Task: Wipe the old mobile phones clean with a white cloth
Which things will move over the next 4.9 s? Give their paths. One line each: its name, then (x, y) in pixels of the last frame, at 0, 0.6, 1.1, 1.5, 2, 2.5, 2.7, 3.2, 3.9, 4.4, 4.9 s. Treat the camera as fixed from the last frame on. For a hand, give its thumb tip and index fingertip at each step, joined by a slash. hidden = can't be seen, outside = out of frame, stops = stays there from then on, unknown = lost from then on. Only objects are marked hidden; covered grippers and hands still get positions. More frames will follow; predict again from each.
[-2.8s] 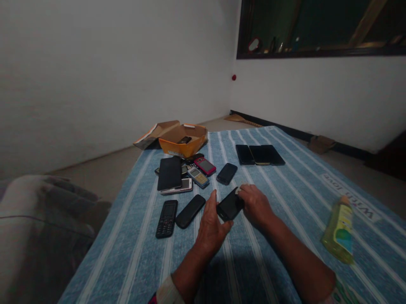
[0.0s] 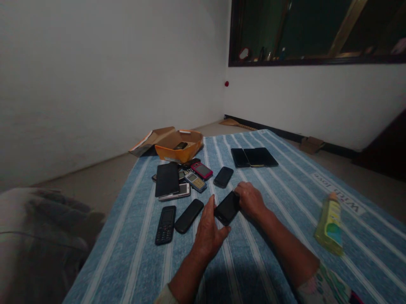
small white cloth: hidden (234, 208) (234, 211) (236, 211) (226, 207) (226, 209) (226, 209) (231, 214) (230, 217) (230, 218) (237, 210)
left hand: (226, 227)/(213, 196) (226, 225)/(215, 196) (224, 226)/(213, 196) (222, 223)/(216, 198) (217, 224)/(215, 200) (214, 223)/(214, 201) (214, 221)/(215, 201) (212, 215)/(218, 218) (211, 215)/(215, 222) stops
right hand: (240, 195)/(235, 198) (234, 221)/(230, 223) (238, 223)/(231, 225) (239, 223)/(232, 226) (225, 221)/(219, 225) (226, 224)/(220, 228) (228, 226)/(221, 229) (240, 220)/(228, 223) (239, 223)/(226, 226) (240, 223)/(227, 226) (246, 216)/(233, 216)

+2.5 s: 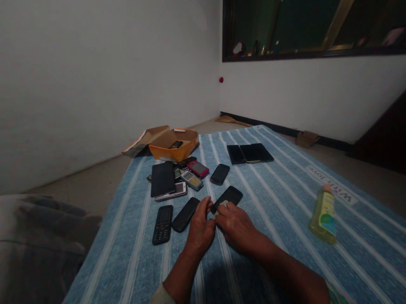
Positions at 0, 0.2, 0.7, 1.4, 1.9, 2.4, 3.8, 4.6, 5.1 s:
small white cloth: (223, 206) (223, 206) (228, 211) (227, 214) (227, 215) (233, 207) (240, 198) (227, 204) (213, 203)
left hand: (211, 221)/(211, 199) (212, 218)/(212, 199) (209, 213)/(215, 215) (208, 213)/(212, 220) (208, 215)/(211, 221) (209, 216)/(212, 220) (209, 215)/(212, 220) (223, 223)/(215, 200) (221, 222)/(211, 198)
right hand: (224, 221)/(218, 225) (225, 222)/(219, 227) (237, 217)/(225, 220) (236, 219)/(223, 223) (237, 219)/(224, 223) (242, 212)/(229, 213) (248, 203)/(236, 202) (231, 216)/(226, 219) (216, 211)/(212, 213)

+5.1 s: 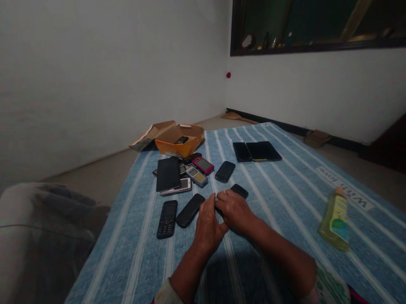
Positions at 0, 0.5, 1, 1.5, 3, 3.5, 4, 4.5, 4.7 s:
small white cloth: (218, 199) (226, 197) (235, 195) (243, 193) (240, 204) (238, 207) (244, 199) (244, 199) (240, 202)
left hand: (224, 219)/(215, 194) (226, 219)/(216, 194) (225, 217)/(216, 194) (225, 216)/(218, 194) (220, 219)/(218, 192) (217, 210)/(218, 193) (228, 214)/(220, 195) (230, 214)/(219, 197) (229, 214)/(220, 201)
right hand: (220, 207)/(216, 209) (238, 191)/(234, 194) (235, 190)/(229, 192) (246, 198)/(240, 198) (247, 210)/(239, 212) (244, 214)/(237, 218) (248, 205)/(241, 206) (247, 204)/(240, 205) (244, 207)/(238, 208)

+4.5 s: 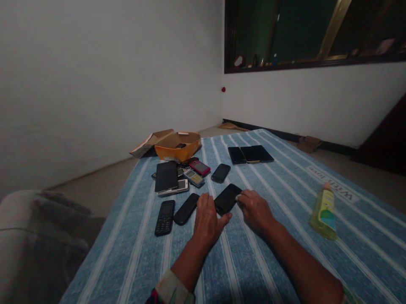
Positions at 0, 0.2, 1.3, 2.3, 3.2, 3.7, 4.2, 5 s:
small white cloth: (239, 198) (235, 201) (235, 189) (232, 191) (244, 184) (234, 189) (248, 186) (245, 184)
left hand: (226, 214)/(215, 198) (225, 214)/(217, 201) (221, 216)/(219, 197) (222, 216)/(222, 200) (223, 217)/(223, 199) (222, 216)/(222, 199) (223, 217)/(226, 201) (228, 208)/(231, 205)
right hand: (242, 202)/(236, 204) (239, 205)/(233, 206) (240, 196)/(231, 193) (233, 206)/(225, 204) (246, 192)/(237, 192) (235, 204)/(228, 204) (253, 190)/(244, 186) (249, 190)/(242, 185)

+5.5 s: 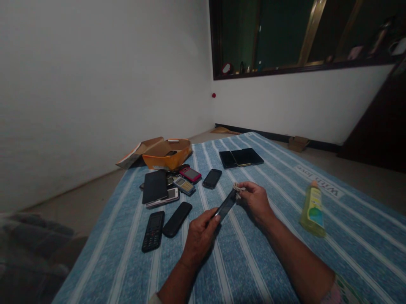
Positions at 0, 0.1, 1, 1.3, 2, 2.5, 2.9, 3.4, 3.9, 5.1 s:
small white cloth: (239, 188) (240, 187) (228, 193) (229, 191) (234, 189) (235, 189) (234, 190) stops
left hand: (219, 217)/(223, 211) (219, 217)/(224, 210) (221, 214)/(225, 204) stops
right hand: (238, 190)/(236, 187) (239, 189)/(238, 186) (231, 211)/(216, 205) (235, 203)/(222, 200) (241, 198)/(228, 195) (240, 200)/(226, 196) (241, 199)/(227, 193) (242, 199)/(227, 194) (241, 199)/(227, 194) (239, 203)/(225, 198)

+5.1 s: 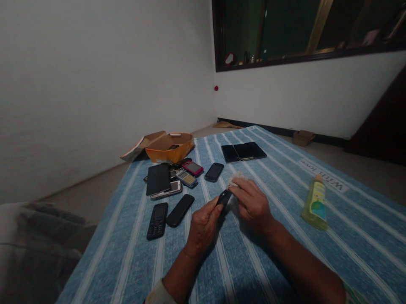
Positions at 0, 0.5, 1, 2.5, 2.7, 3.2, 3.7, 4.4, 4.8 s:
small white cloth: (233, 185) (233, 185) (235, 195) (228, 187) (229, 189) (230, 192) (231, 193) (231, 187) (228, 188)
left hand: (221, 206)/(225, 196) (220, 206)/(224, 196) (220, 205)/(225, 193) (218, 201)/(223, 195) (215, 199)/(220, 194) (212, 200)/(216, 195) (209, 198)/(215, 194) (206, 197)/(211, 191) (206, 196)/(211, 196)

